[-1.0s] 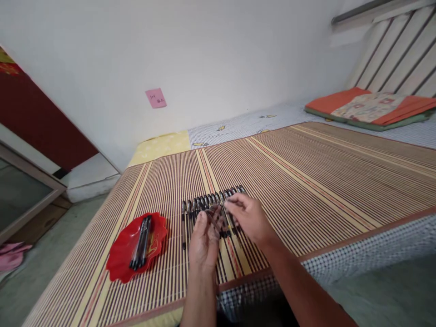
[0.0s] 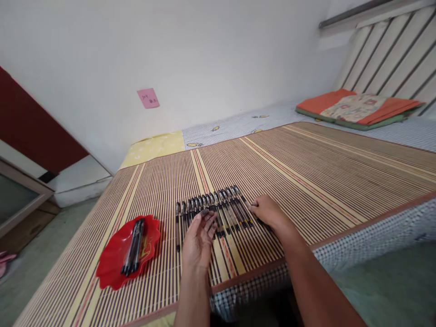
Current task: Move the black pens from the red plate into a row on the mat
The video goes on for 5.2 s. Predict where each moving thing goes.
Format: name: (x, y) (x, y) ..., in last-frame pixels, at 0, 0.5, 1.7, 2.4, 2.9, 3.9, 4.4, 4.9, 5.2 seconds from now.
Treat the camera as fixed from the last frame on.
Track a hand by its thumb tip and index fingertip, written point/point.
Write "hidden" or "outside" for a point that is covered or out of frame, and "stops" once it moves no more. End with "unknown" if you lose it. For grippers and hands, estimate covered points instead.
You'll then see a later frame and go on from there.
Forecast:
right hand: (251, 207)/(255, 213) (248, 206)/(254, 212) (258, 213)/(260, 215) (254, 212)/(257, 214) (255, 213)/(258, 215) (254, 210)/(257, 213) stops

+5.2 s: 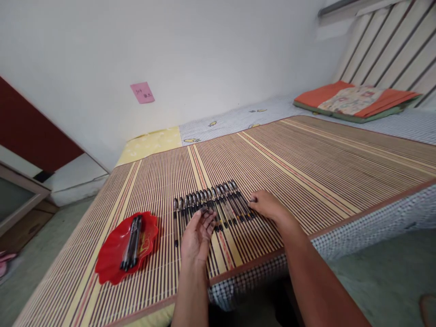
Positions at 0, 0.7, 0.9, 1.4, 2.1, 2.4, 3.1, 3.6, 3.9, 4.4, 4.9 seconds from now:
black pen: hidden hidden (135, 237) (117, 224) (235, 205) (238, 206) (213, 211) (205, 214) stops
black pen cap: hidden hidden hidden (121, 213) (240, 192) (250, 183) (260, 180) (243, 179) (244, 179) (243, 181) (241, 181)
left hand: (202, 210)/(206, 209) (128, 233)/(130, 232) (132, 234)/(135, 237) (123, 226)/(124, 227) (244, 206)/(238, 210) (243, 206)/(237, 218) (215, 197)/(214, 203) (207, 197)/(206, 202) (207, 197)/(207, 203) stops

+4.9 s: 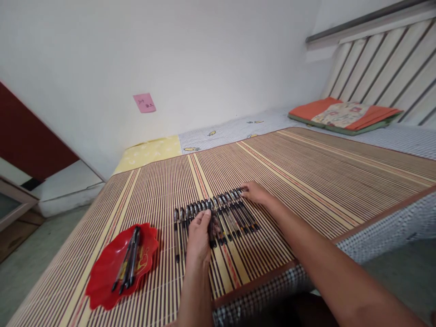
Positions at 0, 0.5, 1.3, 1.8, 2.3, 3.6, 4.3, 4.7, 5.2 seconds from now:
black pen: (211, 226) (223, 217) (231, 227) (233, 230) (237, 229) (231, 227) (253, 235) (267, 218) (260, 217)
left hand: (214, 209)/(212, 216) (229, 216)/(221, 217) (236, 213)/(237, 222) (240, 216)/(237, 223) (242, 222)/(237, 234) (229, 207)/(239, 208) (254, 220)/(254, 215) (227, 210)/(227, 209) (228, 211)/(228, 213)

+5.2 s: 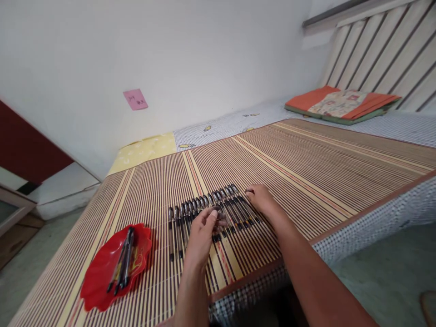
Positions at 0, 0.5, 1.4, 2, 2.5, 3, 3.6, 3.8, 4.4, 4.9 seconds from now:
left hand: (219, 209)/(221, 210) (221, 209)/(222, 210) (221, 209)/(223, 210) (221, 210)/(223, 211) (221, 210)/(223, 211) (223, 210)/(224, 212) (223, 210)/(224, 212) (225, 210)/(226, 212) (228, 212)/(228, 215) (146, 239)/(148, 234)
right hand: (246, 194)/(245, 197) (259, 215)/(258, 213) (261, 221)/(260, 215) (264, 221)/(263, 218) (265, 223)/(263, 219) (263, 222)/(261, 219) (265, 213)/(263, 215) (261, 199)/(259, 201) (254, 186)/(251, 186) (251, 186)/(249, 185)

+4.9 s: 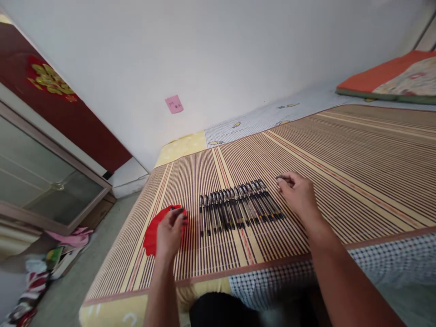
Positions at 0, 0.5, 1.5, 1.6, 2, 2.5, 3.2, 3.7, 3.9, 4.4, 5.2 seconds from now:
black pen: (165, 228) (163, 228) (256, 193) (256, 194) (255, 197) (234, 200) (220, 197) (220, 197) (219, 197) (222, 197) (240, 195)
black pen cap: hidden hidden (256, 183) (258, 184) (266, 180) (283, 176) (270, 177) (272, 177) (271, 178) (271, 178) hidden
left hand: (184, 214)/(184, 211) (167, 226)/(166, 228) (257, 197)/(256, 201) (257, 198)/(257, 203) (257, 200)/(253, 210) (238, 193)/(235, 197) (226, 191)/(224, 194) (226, 191)/(224, 194) (226, 191)/(223, 194) (227, 191)/(224, 195) (246, 199)/(241, 198)
right hand: (278, 179)/(276, 179) (278, 180)/(277, 179) (256, 189)/(254, 186) (256, 190)/(256, 188) (269, 180)/(272, 183) (278, 178)/(279, 178) (267, 179)/(272, 180) (270, 180)/(270, 182) (269, 180)/(270, 181) (269, 181)/(268, 180) (246, 184)/(248, 186)

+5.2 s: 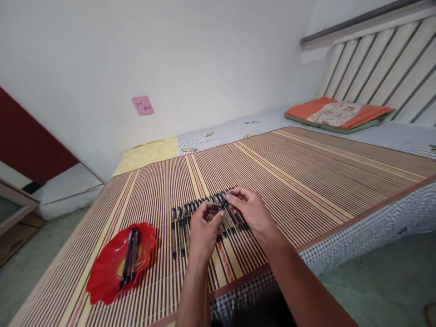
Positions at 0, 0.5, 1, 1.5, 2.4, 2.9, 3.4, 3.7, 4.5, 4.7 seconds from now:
black pen: (221, 208) (226, 208) (227, 216) (226, 214) (214, 212) (217, 211) (213, 213) (208, 209) (222, 213) (223, 215)
left hand: (224, 211)/(219, 210) (231, 210)/(225, 212) (229, 207)/(229, 219) (231, 208)/(229, 219) (227, 210)/(223, 215) (233, 212)/(230, 214) (228, 214)/(227, 215) (226, 212)/(222, 210) (224, 208)/(230, 206) (230, 209)/(237, 207)
right hand: (225, 195)/(227, 197) (230, 195)/(230, 197) (232, 197)/(231, 198) (229, 199)/(232, 203) (273, 173)/(271, 174) (241, 189)/(238, 190) (237, 191)/(233, 192) (230, 192)/(226, 195) (222, 199)/(222, 201) (221, 200)/(221, 203)

